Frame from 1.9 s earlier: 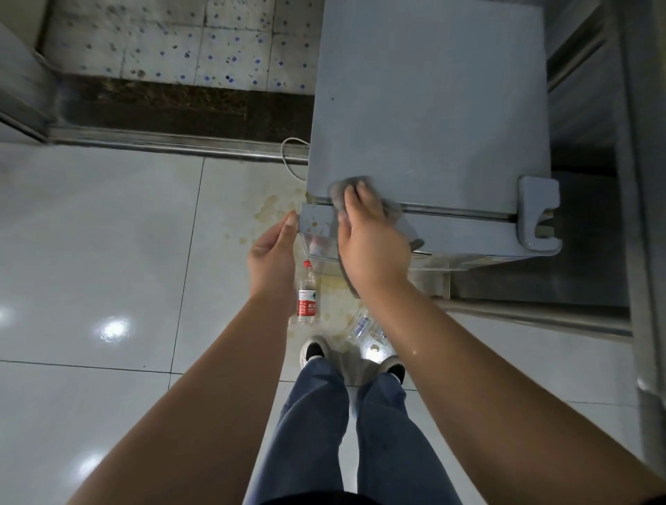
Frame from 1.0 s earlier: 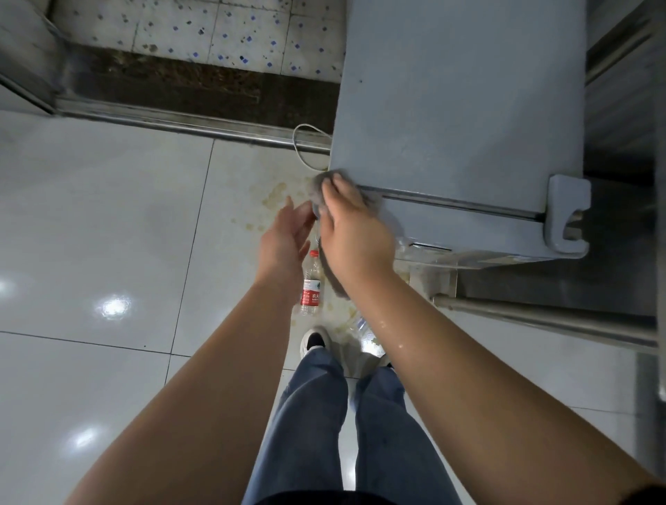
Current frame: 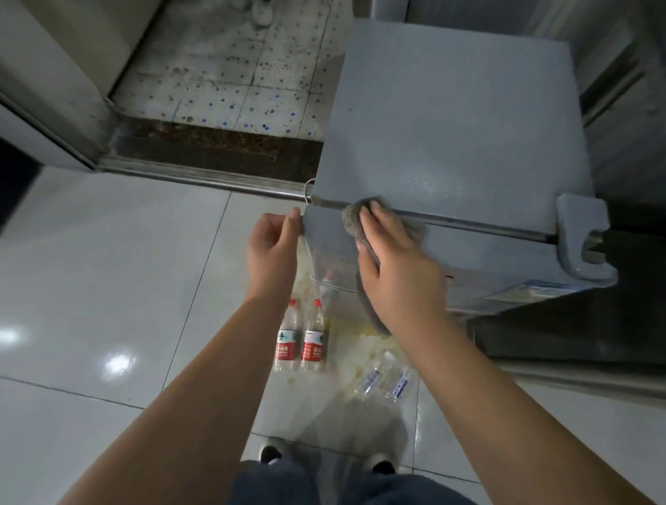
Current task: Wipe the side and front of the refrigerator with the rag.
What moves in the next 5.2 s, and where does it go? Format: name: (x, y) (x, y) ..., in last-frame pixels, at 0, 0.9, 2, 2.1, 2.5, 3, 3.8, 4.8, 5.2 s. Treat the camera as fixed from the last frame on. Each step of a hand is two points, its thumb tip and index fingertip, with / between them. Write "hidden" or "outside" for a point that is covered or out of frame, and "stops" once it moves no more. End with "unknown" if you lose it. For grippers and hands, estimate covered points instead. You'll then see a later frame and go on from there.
gray rag: (369, 237) (369, 251) (343, 263) (339, 255) (333, 267) (331, 276) (360, 269) (376, 277) (396, 273)
left hand: (293, 208)/(298, 227) (289, 198)/(285, 231) (286, 238)/(303, 259) (280, 240)/(304, 260) (264, 244)/(303, 256) (280, 250)/(300, 253) (321, 262)/(310, 213) (348, 296)/(338, 234) (346, 294)/(330, 238)
right hand: (361, 238)/(360, 210) (351, 253)/(350, 216) (343, 280)/(318, 269) (336, 270)/(320, 251) (337, 289)/(312, 277) (334, 290)/(312, 279) (358, 287)/(342, 263) (368, 289)/(346, 277) (385, 288)/(369, 269)

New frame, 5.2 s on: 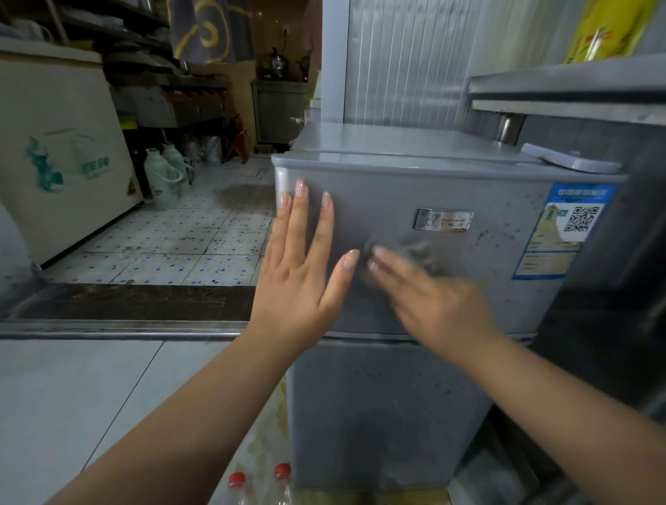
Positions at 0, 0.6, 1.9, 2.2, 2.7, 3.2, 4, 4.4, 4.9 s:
gray rag: (401, 258) (382, 297) (454, 227) (428, 245) (438, 294) (458, 286) (506, 222) (505, 232) (520, 242)
left hand: (351, 239)/(316, 190) (349, 264)/(321, 218) (412, 235)/(383, 179) (414, 238)/(385, 181) (416, 284)/(393, 224) (440, 270)/(420, 205) (477, 248)/(440, 177) (517, 249)/(478, 178) (521, 255)/(493, 187)
right hand: (392, 288)/(365, 268) (376, 323)/(343, 303) (452, 235)/(437, 204) (409, 262)/(402, 228) (422, 308)/(412, 278) (447, 298)/(426, 282) (503, 229)/(501, 192) (498, 239)/(500, 200) (510, 250)/(514, 215)

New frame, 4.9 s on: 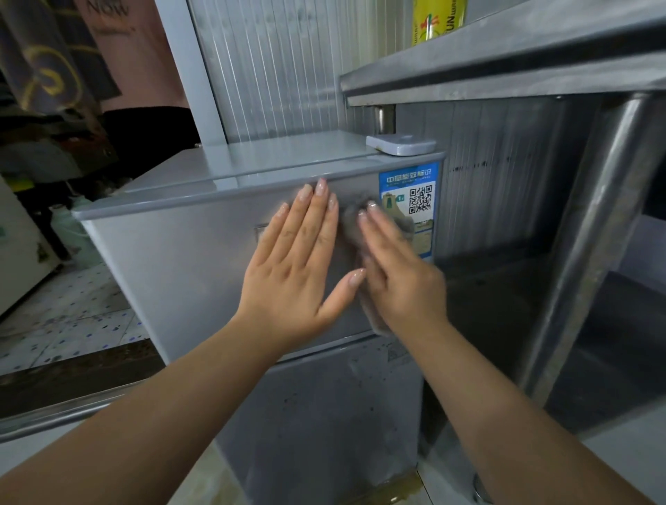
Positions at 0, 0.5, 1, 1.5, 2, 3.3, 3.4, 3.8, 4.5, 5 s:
gray rag: (373, 234) (360, 262) (375, 282) (390, 310) (360, 365) (243, 347) (239, 360) (238, 434) (250, 473) outside
left hand: (358, 252)/(323, 189) (325, 264)/(290, 205) (348, 307)/(325, 247) (350, 317)/(328, 258) (339, 345)/(323, 286) (193, 400)/(177, 349) (193, 404)/(170, 355) (182, 428)/(168, 372) (198, 477)/(228, 470) outside
right hand: (363, 245)/(363, 208) (359, 271)/(354, 232) (371, 293)/(370, 252) (393, 301)/(405, 270) (383, 336)/(404, 311) (248, 364)/(213, 350) (242, 382)/(209, 369) (241, 462)/(209, 452) (260, 484)/(233, 483) outside

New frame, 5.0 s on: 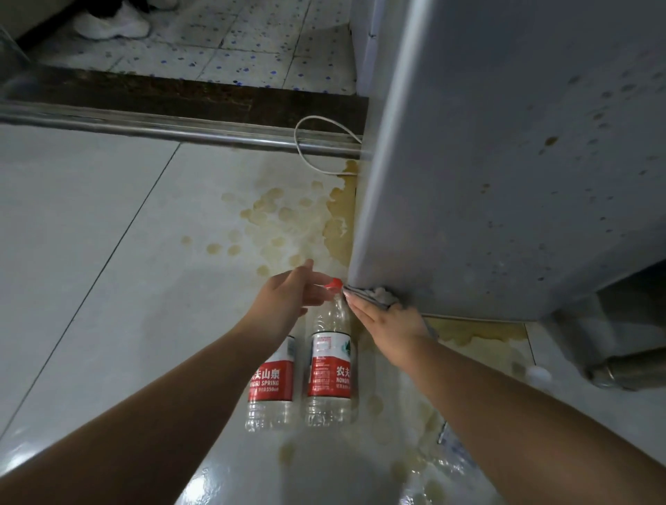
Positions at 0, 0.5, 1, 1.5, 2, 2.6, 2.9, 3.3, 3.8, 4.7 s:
gray rag: (371, 298) (398, 244) outside (399, 228) (369, 303) (531, 161) outside (515, 187) (411, 304) outside
left hand: (308, 257)/(335, 279) (299, 238)/(334, 258) (347, 135)/(377, 114) (337, 206)/(355, 196) (334, 257)/(341, 256) (421, 191)/(448, 174) (475, 121)/(528, 97) (439, 176)/(476, 161) (392, 246)/(404, 250) (528, 145)/(528, 189)
right hand: (377, 313)/(343, 282) (423, 270)/(363, 239) (535, 89)/outside (425, 272)/(372, 245) (363, 320)/(341, 298) (572, 207)/(490, 159) outside (544, 238)/(475, 200) (420, 324)/(385, 298) outside

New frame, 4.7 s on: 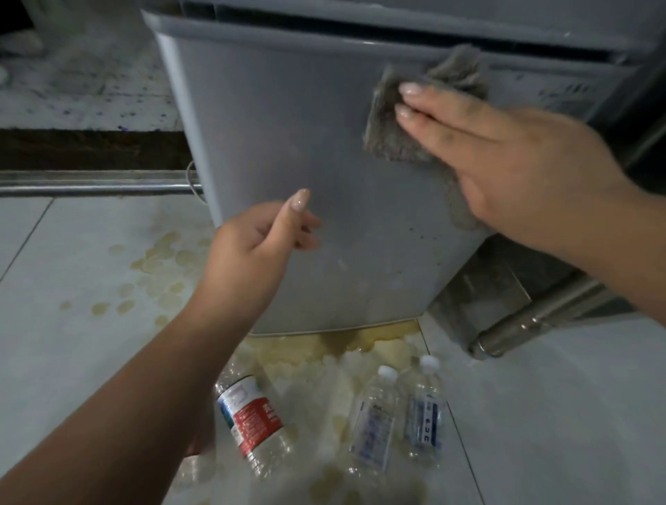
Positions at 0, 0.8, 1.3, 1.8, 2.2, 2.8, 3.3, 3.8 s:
gray rag: (427, 115) (348, 296) (345, 313) (474, 149) (484, 136) (466, 136) (434, 124) (486, 190)
left hand: (298, 191)/(321, 221) (321, 261)/(312, 285) (322, 284)/(310, 304) (390, 226)/(359, 240) (492, 148)/(440, 173) (379, 165)/(436, 81) (350, 181)/(413, 102) (444, 209)/(488, 134)
right hand: (461, 157)/(399, 111) (375, 320)/(333, 299) (366, 335)/(330, 310) (501, 174)/(491, 107) (476, 145)/(491, 107) (470, 120)/(482, 98) (450, 107)/(460, 84) (528, 171)/(542, 169)

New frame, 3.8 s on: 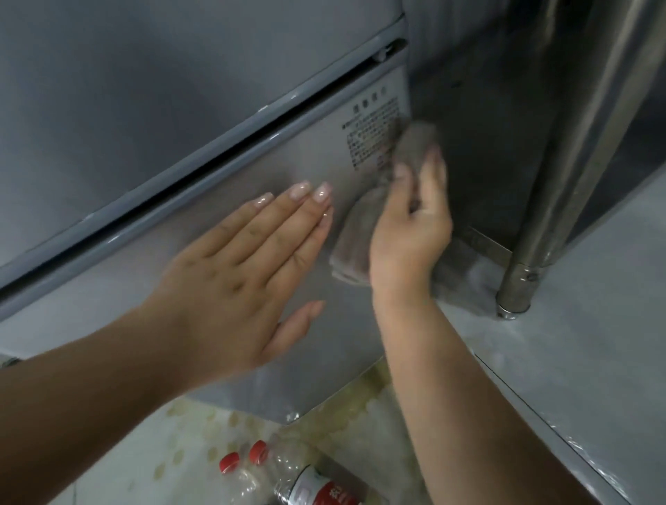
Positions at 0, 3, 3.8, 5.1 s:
gray rag: (380, 203) outside hidden hidden
left hand: (323, 280)/(314, 193) (206, 494)/(243, 495) unknown
right hand: (400, 169)/(418, 152) (252, 468)/(247, 480) unknown

